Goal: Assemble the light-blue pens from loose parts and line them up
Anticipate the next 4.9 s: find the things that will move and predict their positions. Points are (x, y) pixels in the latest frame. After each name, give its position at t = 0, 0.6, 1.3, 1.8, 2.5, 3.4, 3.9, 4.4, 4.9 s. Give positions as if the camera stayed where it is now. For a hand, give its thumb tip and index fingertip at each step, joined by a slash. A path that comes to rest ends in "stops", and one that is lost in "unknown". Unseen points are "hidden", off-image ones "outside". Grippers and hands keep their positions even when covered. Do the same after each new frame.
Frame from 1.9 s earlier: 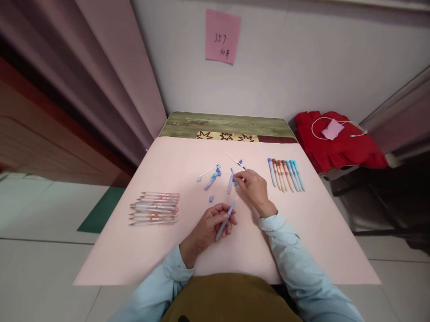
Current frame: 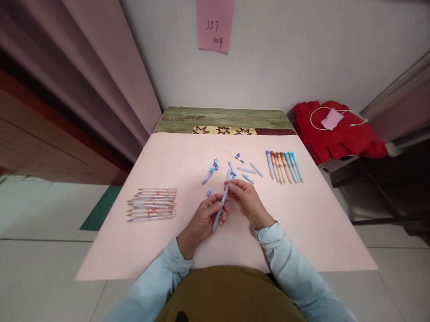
small light-blue pen end piece: (209, 192) (209, 192) (220, 187) (228, 183) (221, 191) (221, 192) (221, 195) (223, 197) hidden
purple-blue pen cap: (233, 174) (233, 174) (233, 174) (233, 174) (233, 174) (233, 171) (237, 179) (236, 184) (225, 194)
left hand: (224, 203)/(227, 200) (220, 199)/(225, 203) (219, 203)/(224, 208) (223, 200)/(225, 205) (218, 197)/(223, 201) (216, 195)/(224, 199) (219, 197)/(226, 199) (221, 197)/(228, 199) (223, 199)/(228, 204)
right hand: (229, 185)/(226, 183) (231, 183)/(226, 187) (217, 197)/(213, 197) (232, 181)/(230, 179) (222, 194)/(219, 185) (235, 174)/(233, 175) (240, 177)/(239, 178) (237, 183)/(234, 181) (228, 194)/(227, 191)

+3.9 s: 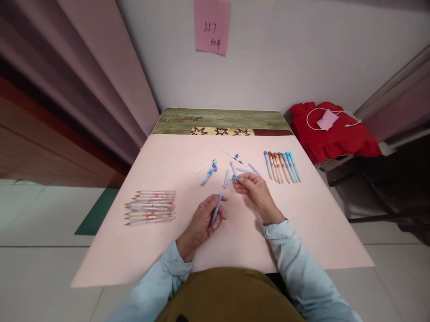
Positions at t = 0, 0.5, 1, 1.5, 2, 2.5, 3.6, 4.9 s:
light-blue pen: (216, 211) (218, 212) (219, 212) (219, 216) (219, 210) (220, 201) (240, 194) (240, 231)
purple-blue pen cap: (236, 179) (235, 184) (226, 195) (225, 201) (224, 194) (222, 188) (225, 183) hidden
left hand: (219, 197)/(226, 199) (221, 198)/(228, 200) (223, 200)/(228, 204) (224, 205)/(227, 208) (220, 194)/(226, 204) (219, 186)/(227, 191) (226, 185)/(232, 185) (244, 203)/(249, 212)
right hand: (239, 177)/(239, 178) (237, 183)/(234, 181) (228, 195)/(226, 191) (227, 203)/(226, 197) (224, 201)/(221, 195) (244, 189)/(243, 194) (249, 204)/(249, 199) (246, 195)/(246, 204)

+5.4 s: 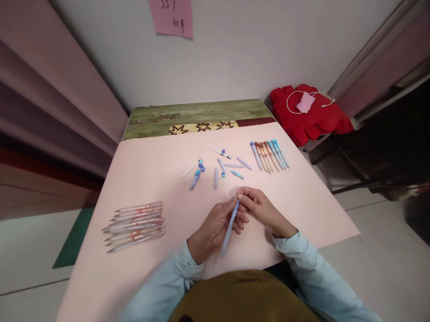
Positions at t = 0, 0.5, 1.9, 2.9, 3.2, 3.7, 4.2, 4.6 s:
light-blue pen: (230, 227) (225, 223) (219, 212) (225, 212) stops
left hand: (237, 196)/(245, 211) (235, 196)/(234, 200) (222, 190)/(220, 190) (229, 195)/(229, 194) (229, 195)/(229, 195) (229, 194)/(229, 194) (232, 196)/(231, 196) (232, 197)/(232, 196)
right hand: (237, 195)/(239, 203) (233, 193)/(234, 198) (232, 178)/(231, 179) (231, 189)/(230, 189) (232, 189)/(231, 190) (239, 182)/(238, 182) (237, 192)/(234, 188) (237, 193)/(235, 192)

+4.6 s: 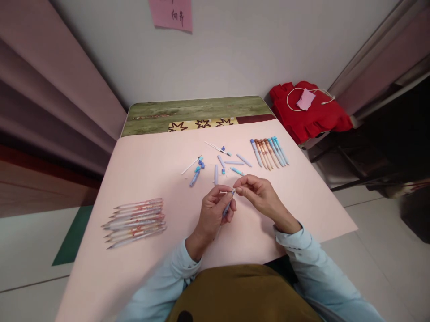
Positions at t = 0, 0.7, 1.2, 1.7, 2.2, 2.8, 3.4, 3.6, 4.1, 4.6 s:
light-blue pen: (226, 210) (228, 218) (219, 214) (218, 214) (217, 213) (216, 213) (216, 210) stops
purple-blue pen cap: (202, 165) (202, 165) (202, 165) (202, 165) (200, 165) (209, 166) (224, 178) (225, 177) (224, 180) (223, 182)
left hand: (233, 193)/(232, 193) (235, 195)/(233, 196) (223, 189)/(221, 191) (222, 188)/(220, 191) (219, 187)/(220, 188) (219, 186)/(220, 188) (219, 185)/(219, 186) (221, 185)/(221, 187) (223, 186)/(222, 188) (222, 185)/(224, 189)
right hand: (237, 189)/(235, 189) (236, 182)/(236, 185) (231, 175)/(227, 174) (224, 175)/(222, 174) (205, 168)/(201, 166) (211, 168)/(209, 165) (227, 177)/(224, 174) (227, 176)/(223, 174) (226, 177)/(222, 176) (225, 179)/(223, 179)

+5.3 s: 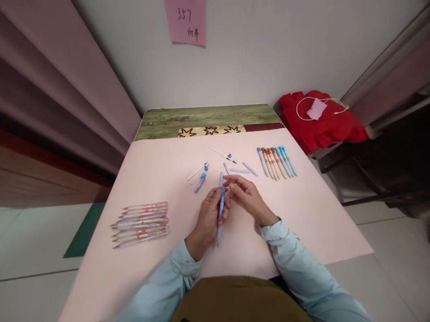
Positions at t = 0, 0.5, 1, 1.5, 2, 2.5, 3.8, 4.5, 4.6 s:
light-blue pen: (220, 216) (215, 213) (231, 193) (260, 156) (258, 157) stops
purple-blue pen cap: (223, 191) (212, 189) (226, 174) (256, 145) (255, 149) stops
pale blue lower pen barrel: (239, 170) (239, 170) (239, 170) (239, 170) (239, 170) (239, 170) (229, 173) stops
pale blue lower pen barrel: (250, 169) (250, 169) (250, 169) (250, 169) (250, 169) (250, 169) (237, 176) (235, 172) (235, 172)
blue pen barrel with teal end: hidden (243, 179) (243, 179) (243, 179) (243, 179) (243, 179) (234, 188) (232, 182) (231, 183)
left hand: (222, 189)/(227, 193) (212, 188)/(213, 188) (207, 186)/(218, 185) (217, 188)/(223, 191) (219, 189)/(224, 192) (220, 190)/(223, 193) (190, 189)/(192, 183) (205, 189)/(204, 178) (201, 190)/(199, 181)
right hand: (232, 185)/(227, 181) (217, 224)/(221, 224) (233, 206)/(234, 207) (264, 168)/(262, 170) (262, 168)/(260, 168) (261, 166)/(260, 166) (241, 183)/(246, 180) (237, 184)/(238, 178) (239, 182)/(239, 182)

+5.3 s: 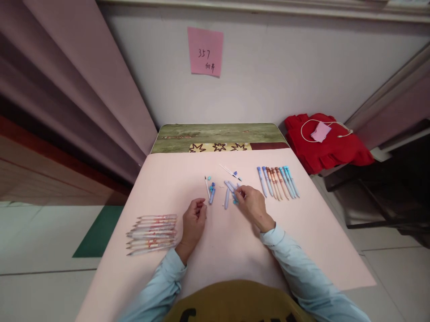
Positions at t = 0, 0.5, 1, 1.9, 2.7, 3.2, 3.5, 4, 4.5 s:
light-blue upper pen barrel: (212, 197) (212, 197) (212, 197) (212, 197) (213, 197) (233, 202) (234, 200) (234, 206) (234, 206)
pale blue lower pen barrel: (232, 187) (232, 187) (232, 187) (238, 187) (197, 217) (206, 203) (211, 197) stops
left hand: (206, 206)/(205, 201) (205, 206)/(205, 202) (205, 206)/(205, 202) (208, 208)/(206, 205) (199, 215)/(199, 216) (207, 200)/(208, 202) (212, 194)/(212, 196) stops
right hand: (237, 193)/(237, 196) (249, 191)/(248, 195) (254, 194)/(252, 198) (243, 193)/(244, 195) (211, 205)/(215, 192) (236, 188)/(229, 205) (232, 202)/(230, 205) (232, 209)/(230, 208) (231, 208)/(230, 208)

